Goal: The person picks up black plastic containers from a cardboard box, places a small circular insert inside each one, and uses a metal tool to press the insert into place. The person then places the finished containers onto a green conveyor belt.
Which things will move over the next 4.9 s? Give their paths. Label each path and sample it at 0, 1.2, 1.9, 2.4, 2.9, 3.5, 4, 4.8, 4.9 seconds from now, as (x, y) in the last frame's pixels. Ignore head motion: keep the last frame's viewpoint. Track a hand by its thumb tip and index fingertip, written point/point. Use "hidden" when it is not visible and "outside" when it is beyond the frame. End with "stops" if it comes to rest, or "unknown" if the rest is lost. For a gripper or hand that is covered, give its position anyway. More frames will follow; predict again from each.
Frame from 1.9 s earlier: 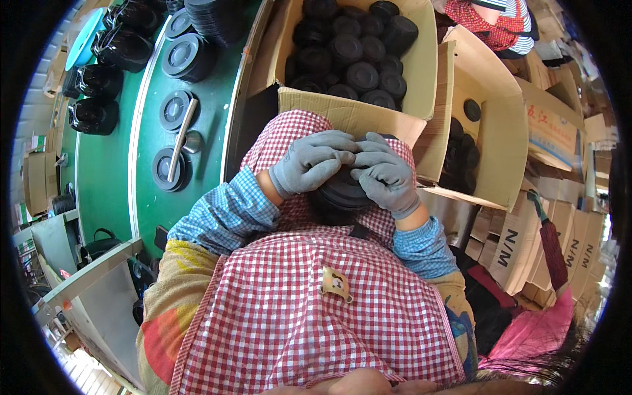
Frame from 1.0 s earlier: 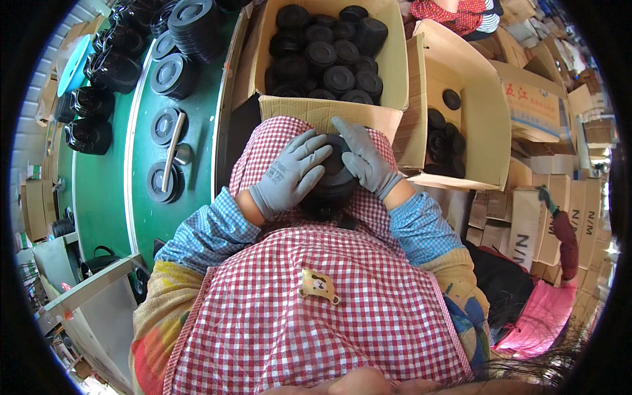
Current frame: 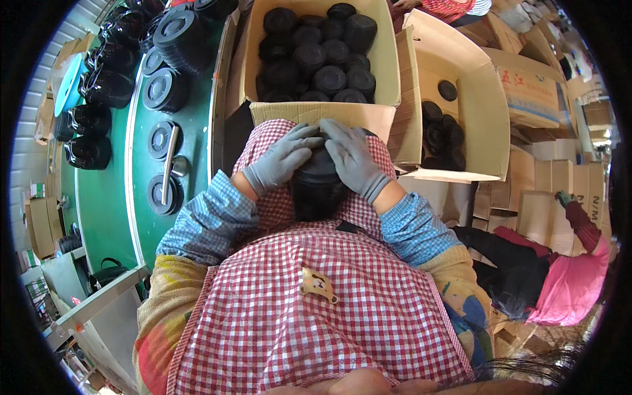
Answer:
black plastic jug: (317, 200) (322, 205) (307, 203) (311, 202) (308, 204) (304, 207) (299, 190) (319, 198) (319, 198)
round black base cap: (319, 160) (325, 174) (307, 167) (319, 166) hidden hidden hidden (319, 168) (319, 168)
metal T-handle tool: (173, 165) (173, 165) (173, 165) (173, 165) (173, 165) (173, 165) (173, 165) (303, 136) (321, 134)
left hand: (305, 154)/(321, 144) (308, 172)/(323, 153) (339, 144)/(344, 139) (335, 136)/(340, 136) (345, 144)/(342, 138) (335, 151)/(343, 147) (334, 109)/(330, 104) (260, 150)/(260, 131) (286, 148)/(283, 130)
right hand: (326, 145)/(324, 122) (292, 134)/(291, 112) (322, 192)/(296, 166) (340, 192)/(305, 159) (301, 214)/(269, 195) (317, 189)/(299, 180) (312, 190)/(291, 159) (322, 148)/(311, 104) (345, 140)/(333, 112)

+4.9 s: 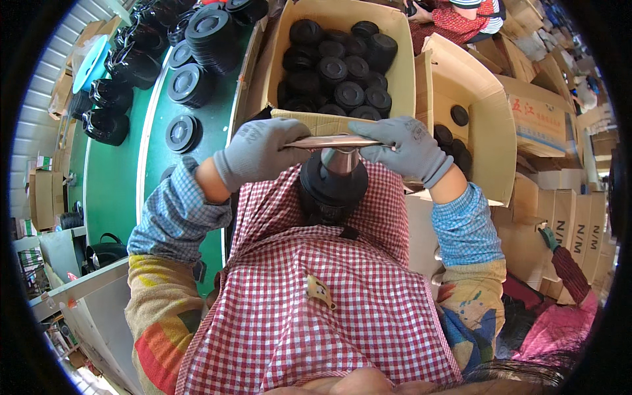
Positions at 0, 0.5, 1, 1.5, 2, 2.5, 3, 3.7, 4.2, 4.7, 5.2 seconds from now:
black plastic jug: (331, 209) (331, 209) (331, 209) (331, 209) (331, 209) (331, 209) (316, 191) (289, 199) (290, 193) (281, 182) (93, 160)
round black base cap: (334, 181) (334, 181) (334, 181) (334, 181) (334, 181) (334, 181) (311, 150) (274, 158) (281, 156) (266, 134) (114, 161)
metal T-handle tool: (338, 148) (342, 165) (343, 165) (341, 162) (331, 150) (354, 142) (395, 164) (372, 147) (360, 141) (365, 143) (190, 165)
left hand: (307, 157)/(305, 140) (323, 192)/(311, 177) (311, 183)/(315, 171) (325, 155)/(313, 162) (336, 140)/(328, 146) (283, 125)/(289, 104) (291, 212)/(295, 213) (266, 228)/(267, 228) (271, 230)/(271, 229) (258, 210)/(255, 207) (109, 168)/(104, 170)
right hand: (362, 156)/(353, 128) (355, 156)/(339, 144) (358, 179)/(344, 166) (353, 188)/(336, 155) (338, 205)/(314, 167) (373, 169)/(370, 140) (394, 178)/(400, 153) (376, 172)/(383, 145) (370, 169)/(378, 141) (377, 171)/(380, 142) (239, 158)/(218, 144)

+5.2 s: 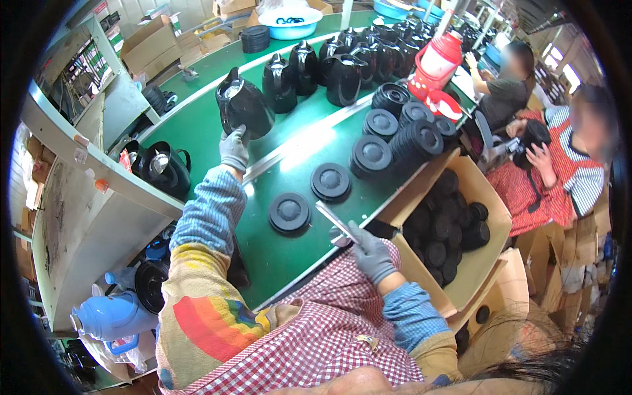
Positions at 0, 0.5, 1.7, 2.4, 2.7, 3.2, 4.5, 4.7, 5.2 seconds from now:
black plastic jug: (245, 107) (246, 96) (252, 94) stops
metal T-handle tool: (338, 227) (318, 209) (325, 213) stops
black plastic jug: (165, 170) (165, 170) (424, 277) (402, 322) (401, 318) (412, 321) (398, 336) stops
round black base cap: (330, 182) (330, 182) (330, 182) (330, 182) (331, 180) (377, 213) (417, 323) (419, 324) (423, 320)
left hand: (243, 125)/(236, 120) (243, 109)/(229, 109) (382, 270)/(394, 267) (391, 272)/(402, 263) (333, 199)/(324, 160) (354, 200)/(367, 195) (420, 309)/(419, 313) (418, 316)/(419, 316) (417, 310)/(420, 310)
right hand: (356, 246)/(353, 222) (334, 231)/(332, 205) (443, 313)/(455, 294) (427, 315)/(432, 300) (438, 306)/(437, 294) (457, 301)/(458, 285) (420, 324)/(418, 324) (426, 323)/(424, 311) (430, 321)/(433, 304)

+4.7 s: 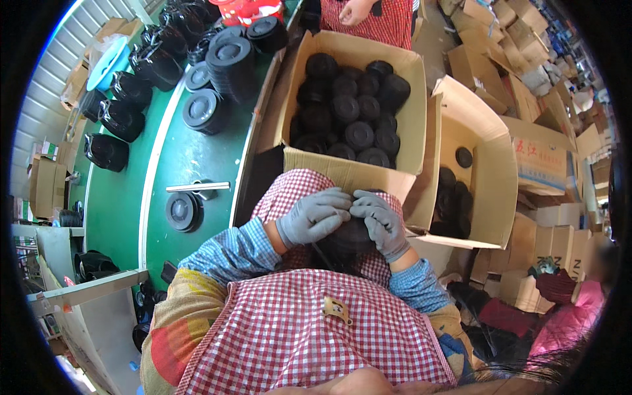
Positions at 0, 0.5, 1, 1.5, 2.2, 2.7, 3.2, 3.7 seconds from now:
left hand: (340, 222)/(347, 220) (335, 216)/(345, 212) (341, 223)/(347, 213) (342, 213)/(349, 208) (339, 217)/(348, 206) (342, 202)/(354, 194) (337, 226)/(346, 208) (338, 211)/(351, 205)
right hand: (365, 221)/(353, 209) (364, 217)/(355, 196) (363, 215)/(351, 197) (364, 221)/(354, 204) (361, 226)/(347, 207) (350, 229)/(348, 202) (361, 224)/(344, 206) (354, 227)/(350, 203)

